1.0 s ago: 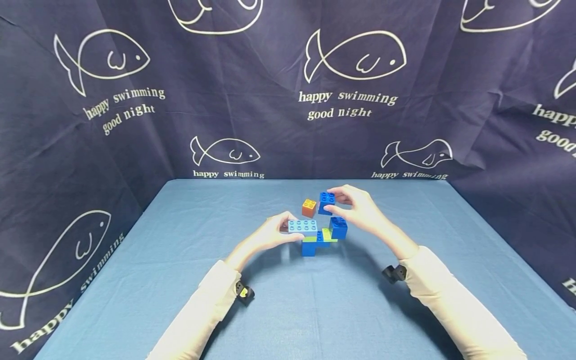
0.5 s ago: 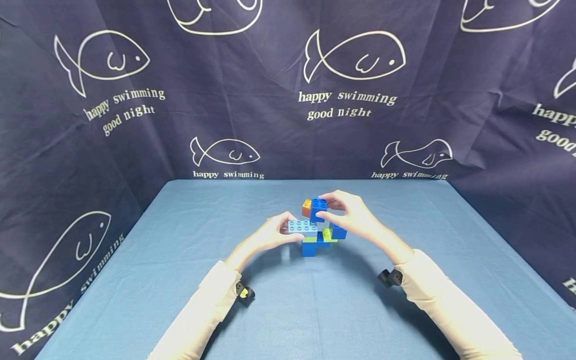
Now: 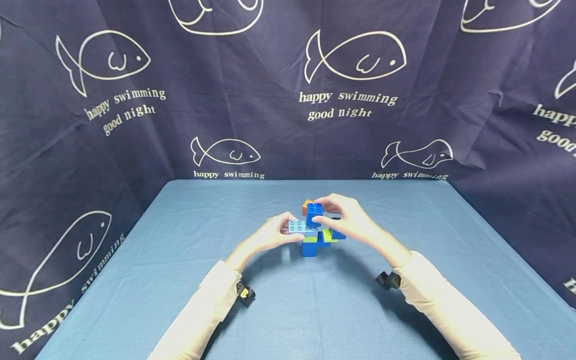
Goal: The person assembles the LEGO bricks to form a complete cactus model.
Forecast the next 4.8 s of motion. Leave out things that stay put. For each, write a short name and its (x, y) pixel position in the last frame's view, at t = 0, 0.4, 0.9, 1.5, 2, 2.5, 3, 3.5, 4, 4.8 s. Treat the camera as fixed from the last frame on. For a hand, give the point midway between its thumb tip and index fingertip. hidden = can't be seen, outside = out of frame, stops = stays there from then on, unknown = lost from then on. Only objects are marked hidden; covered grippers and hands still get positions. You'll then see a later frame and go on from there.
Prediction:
right hand: (319, 213) (317, 216) (317, 218) (317, 219) (316, 220) (315, 221) (315, 221) (316, 219) (323, 210) (324, 202)

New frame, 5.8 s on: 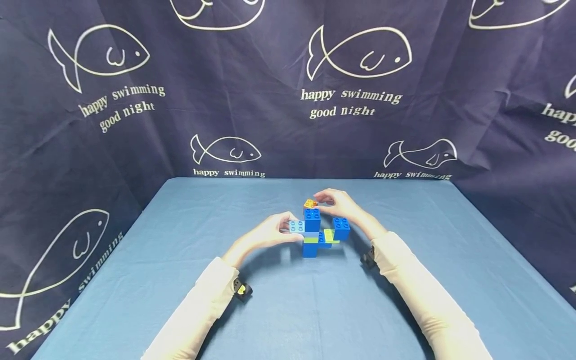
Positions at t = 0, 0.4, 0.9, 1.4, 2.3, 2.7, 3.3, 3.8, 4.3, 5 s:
orange square brick: (311, 205) (310, 204) (310, 204) (312, 205) (313, 206) (314, 206) (315, 204) (320, 202) stops

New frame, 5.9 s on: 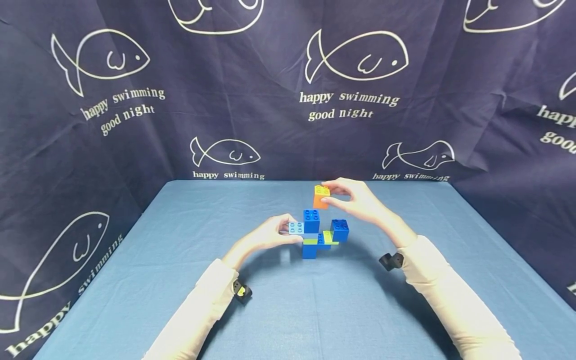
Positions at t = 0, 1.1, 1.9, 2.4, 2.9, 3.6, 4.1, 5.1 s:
orange square brick: (321, 197) (314, 205) stops
right hand: (328, 195) (321, 202) (320, 205) (320, 206) stops

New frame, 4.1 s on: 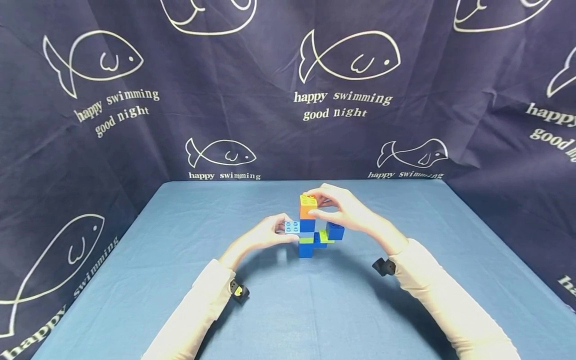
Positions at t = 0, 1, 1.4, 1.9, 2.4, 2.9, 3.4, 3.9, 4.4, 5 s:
left hand: (299, 235) (300, 235) (300, 235) (301, 234) (300, 234) (302, 233) (297, 223) (288, 214) (282, 214) (277, 219)

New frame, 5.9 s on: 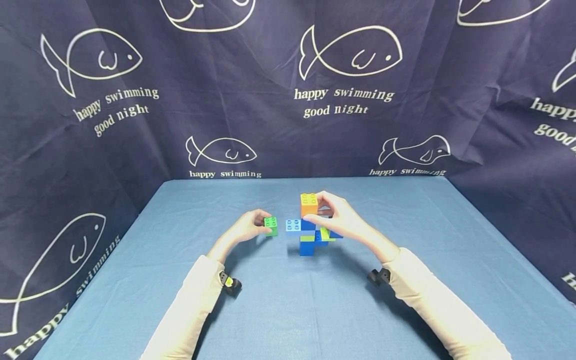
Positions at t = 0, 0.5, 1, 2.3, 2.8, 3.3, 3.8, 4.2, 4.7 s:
green square brick: (271, 226) (273, 227) (274, 224) (276, 211) (277, 211) (281, 214) (284, 216) stops
left hand: (276, 225) (279, 225) (280, 222) (281, 209) (282, 208) (286, 212) (288, 215) stops

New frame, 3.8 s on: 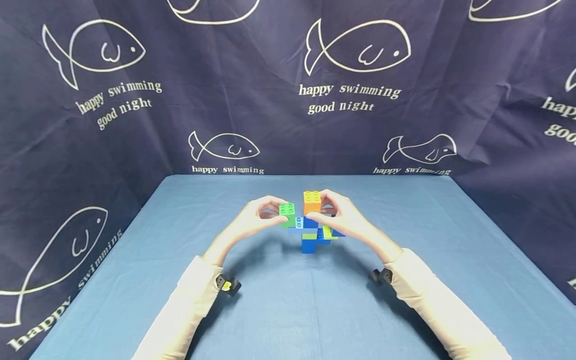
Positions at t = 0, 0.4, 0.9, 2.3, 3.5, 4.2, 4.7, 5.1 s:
dark blue square brick: (310, 223) (310, 223) (310, 223) (310, 223) (309, 218) (310, 211) (309, 209) (309, 205)
orange square brick: (312, 202) (312, 202) (312, 203) (312, 203) (311, 200) (310, 193) (309, 190) (309, 188)
right hand: (315, 210) (315, 211) (316, 211) (316, 211) (321, 213) (336, 220) stops

